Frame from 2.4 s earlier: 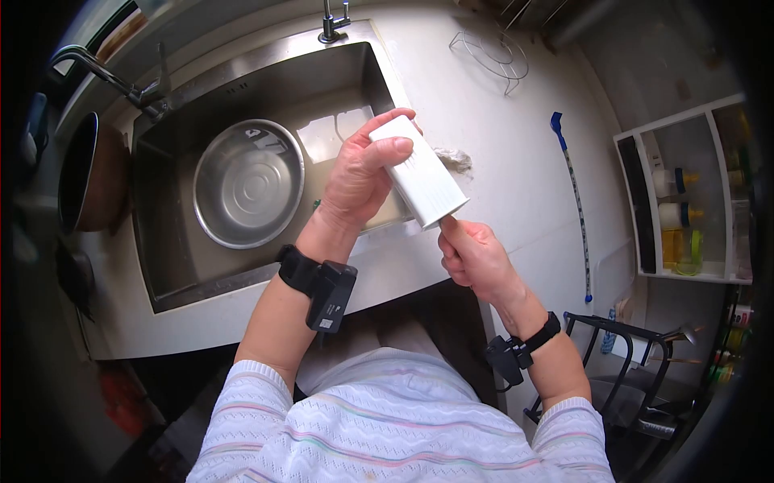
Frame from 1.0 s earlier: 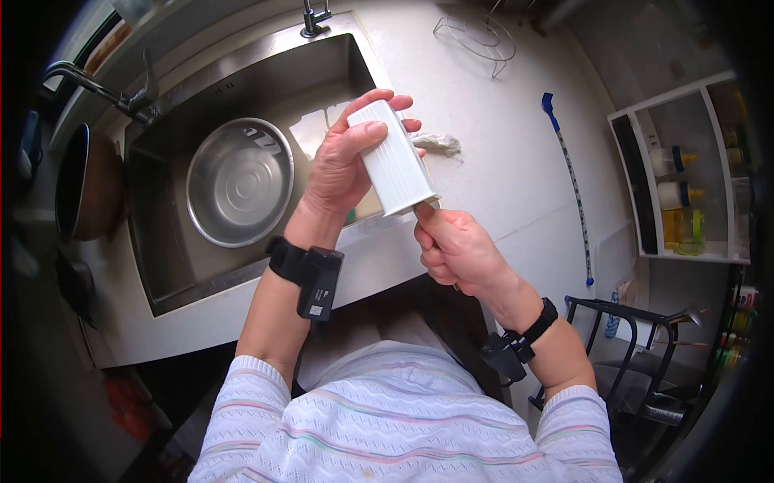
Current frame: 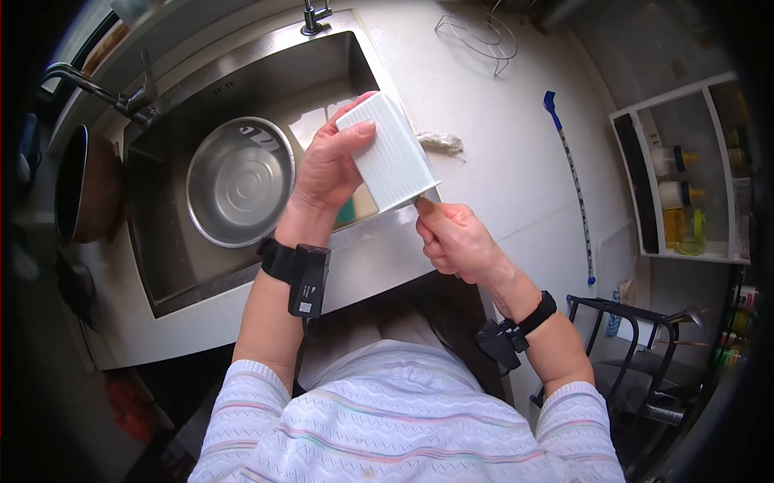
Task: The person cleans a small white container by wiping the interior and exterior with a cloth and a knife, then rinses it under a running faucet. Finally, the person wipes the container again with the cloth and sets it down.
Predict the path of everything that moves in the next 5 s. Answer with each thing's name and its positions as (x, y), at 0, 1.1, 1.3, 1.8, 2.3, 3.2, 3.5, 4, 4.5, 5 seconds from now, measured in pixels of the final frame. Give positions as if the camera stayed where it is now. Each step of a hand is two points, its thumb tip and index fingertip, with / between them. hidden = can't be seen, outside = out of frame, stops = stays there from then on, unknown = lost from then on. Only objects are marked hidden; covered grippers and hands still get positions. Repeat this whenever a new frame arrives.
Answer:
white perforated plastic container: (387, 152) (390, 135) (399, 141) (399, 152) (297, 168) (332, 185) (428, 186) (468, 220) (446, 204) (431, 204)
metal table knife: (420, 203) (528, 194) (533, 184) stops
white cleaning cloth: hidden (416, 164) (427, 167) (436, 182) (538, 214) (530, 206) (531, 210) (485, 232) (473, 238) (458, 254)
left hand: (370, 125)/(377, 99) (367, 107)/(372, 104) (377, 112)/(383, 109) (378, 125)/(383, 120) (263, 148)/(289, 136) (343, 177)/(338, 140) (434, 209)/(438, 172) (474, 241)/(469, 203) (455, 225)/(447, 184) (445, 215)/(432, 199)
right hand: (422, 197)/(434, 235) (536, 216)/(538, 235) (542, 200)/(547, 205) (440, 190)/(437, 194) (584, 197)/(577, 196) (554, 192)/(549, 191) (557, 216)/(554, 215) (484, 201)/(486, 200) (461, 183)/(463, 184) (448, 192)/(453, 194)

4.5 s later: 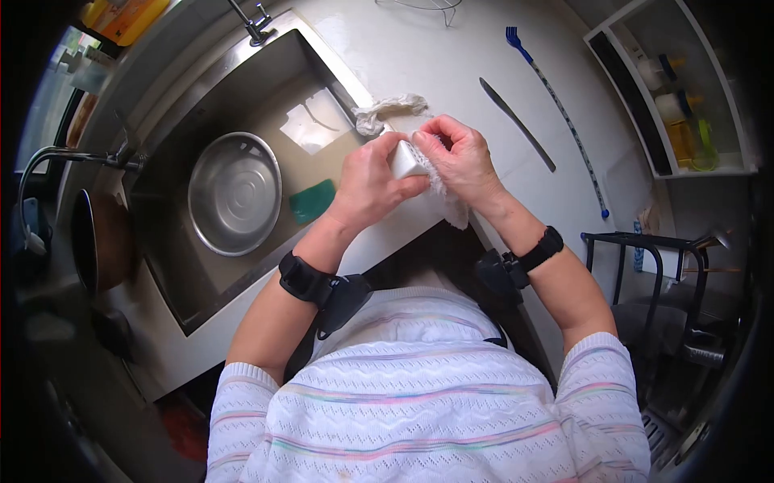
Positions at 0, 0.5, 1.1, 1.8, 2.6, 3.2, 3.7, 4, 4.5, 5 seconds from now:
white perforated plastic container: (409, 162) (400, 166) (382, 190) (386, 173) (385, 189) (375, 190) (380, 209) (370, 212) (354, 198) (357, 196)
white cleaning cloth: (445, 190) (436, 207) (449, 177) (445, 187) (438, 186) (409, 162) (407, 160) (417, 179) (393, 167) (400, 152)
left hand: (421, 180)/(406, 142) (417, 173)/(400, 161) (383, 203)/(367, 184) (378, 208)/(364, 184) (383, 226)/(379, 179) (391, 223)/(385, 178) (395, 239)/(397, 196) (386, 235)/(392, 191) (374, 199)/(374, 164) (373, 213)/(367, 151)
right hand: (417, 137)/(422, 138) (406, 150)/(414, 151) (381, 183)/(389, 182) (444, 153)/(450, 155) (397, 144)/(392, 154) (377, 167)/(379, 164) (367, 160)/(370, 163) (381, 184)/(381, 181) (382, 176)/(373, 155) (362, 191)/(363, 187)

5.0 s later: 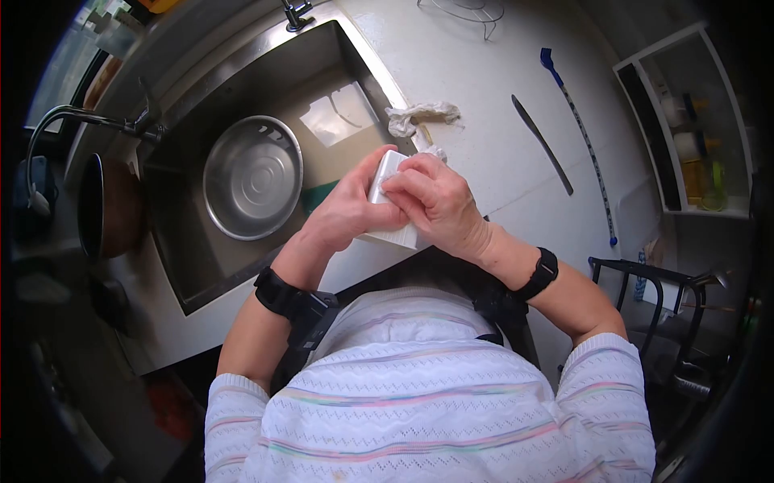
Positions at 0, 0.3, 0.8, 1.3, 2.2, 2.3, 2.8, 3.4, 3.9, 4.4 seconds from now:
white perforated plastic container: (388, 197) (390, 194) (313, 178) (232, 193) (200, 155) (208, 153) (198, 157) (202, 144) (199, 139) (202, 150)
white cleaning cloth: (431, 158) (434, 155) (569, 150) (549, 130) stops
large chrome gooseneck faucet: (92, 117) (92, 117) (92, 117) (92, 117) (92, 117) (66, 113) (68, 135) (79, 110) stops
left hand: (403, 216)/(402, 154) (408, 211)/(405, 153) (304, 191)/(321, 129) (216, 165)/(251, 154) (69, 160)/(58, 146) unknown
right hand: (396, 194)/(398, 189) (403, 181)/(402, 176) (566, 94)/(563, 87) (266, 180)/(229, 156) (203, 173)/(205, 152) (210, 170)/(216, 151) (200, 173)/(207, 155) (207, 156)/(209, 137) (202, 155)/(212, 136) (203, 136)/(213, 145)

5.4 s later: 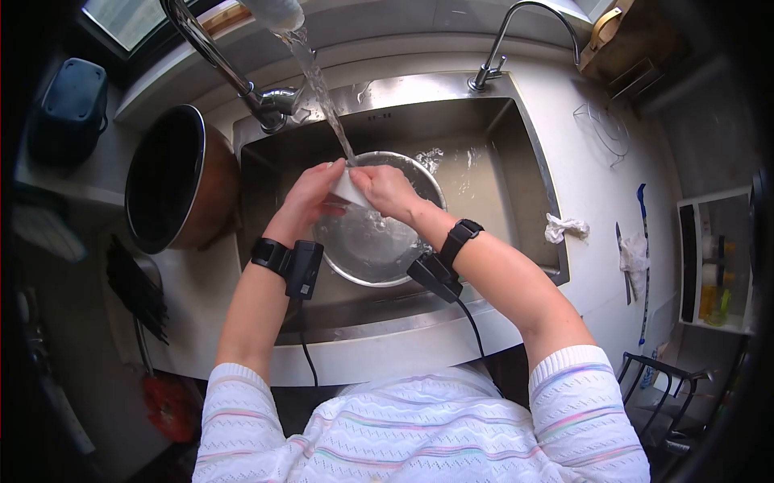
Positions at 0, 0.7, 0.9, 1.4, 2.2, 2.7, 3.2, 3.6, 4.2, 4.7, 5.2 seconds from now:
white perforated plastic container: (352, 190) (360, 168) (362, 177) (356, 164) (352, 168) (386, 165) (382, 173) (400, 175) (473, 182) (466, 217) (440, 315)
large chrome gooseneck faucet: (193, 34) (193, 34) (193, 34) (193, 34) (202, 43) (235, 81) stops
left hand: (344, 160)/(348, 172) (338, 155)/(344, 160) (346, 177)/(346, 170) (349, 183)/(346, 175) (293, 92)/(302, 61) (329, 191)/(338, 143) (364, 195)/(361, 151) (377, 201)/(365, 145) (417, 237)/(413, 175) (459, 258)/(450, 190) (417, 329)/(429, 283)
right hand: (350, 174)/(353, 177) (365, 156)/(374, 157) (372, 182)/(387, 168) (364, 185)/(365, 173) (370, 183)/(375, 178) (410, 185)/(410, 174) (413, 198)/(406, 183) (435, 200)/(430, 187) (508, 178)/(493, 196) (509, 207)/(491, 225) (494, 323)/(488, 303)

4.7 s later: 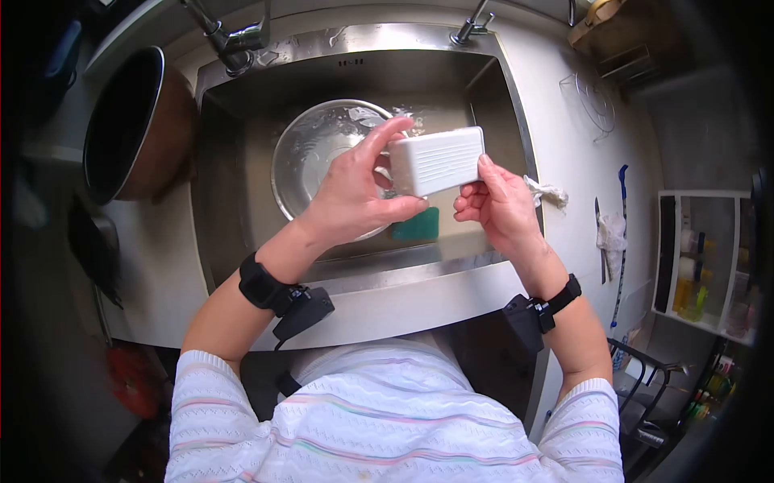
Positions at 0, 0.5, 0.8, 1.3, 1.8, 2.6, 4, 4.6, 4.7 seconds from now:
white perforated plastic container: (437, 162) (402, 272) (411, 279) (403, 275) (441, 214) (494, 225) (570, 282) (594, 331) (599, 335)
white cleaning cloth: (611, 235) (611, 235) (611, 235) (611, 235) (611, 235) (611, 235) (617, 310) (592, 347) (601, 347)
left hand: (427, 206)/(420, 128) (376, 287)/(391, 235) (397, 270)/(407, 243) (393, 246)/(406, 248) (408, 241)/(410, 211) (480, 245)/(472, 197) (571, 284)/(566, 258) (608, 308)/(599, 302) (614, 316)/(606, 308)
right hand: (486, 157)/(465, 176) (465, 284)/(460, 258) (486, 264)/(481, 241) (478, 261)/(465, 237) (482, 205)/(469, 215) (556, 247)/(549, 224) (632, 315)/(631, 301) (587, 360)/(590, 328) (607, 349)/(602, 325)

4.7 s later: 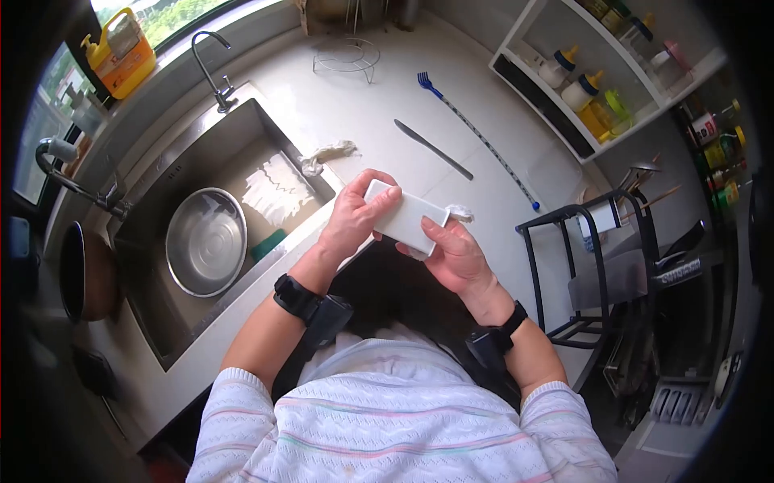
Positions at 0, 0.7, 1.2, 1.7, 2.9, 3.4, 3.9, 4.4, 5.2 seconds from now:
white perforated plastic container: (405, 217) (344, 178) (323, 181) (334, 174) (321, 215) (346, 214) (385, 220) (357, 203) (346, 207)
white cleaning cloth: (440, 228) (381, 170) (357, 176) (373, 161) (378, 207) (358, 168) (409, 191) (406, 200) (353, 239)
left hand: (397, 188)/(395, 190) (323, 160)/(337, 164) (311, 156)/(320, 166) (302, 155)/(315, 160) (316, 176)/(326, 192) (329, 205)/(351, 213) (367, 190)/(401, 198) (334, 185)/(369, 189) (328, 192)/(358, 192)
right hand: (423, 223)/(405, 207) (357, 219)/(338, 190) (345, 208)/(336, 187) (388, 182)/(382, 167) (343, 246)/(346, 232) (361, 185)/(358, 179) (391, 215)/(390, 194) (419, 194)/(406, 188) (359, 247)/(356, 236)

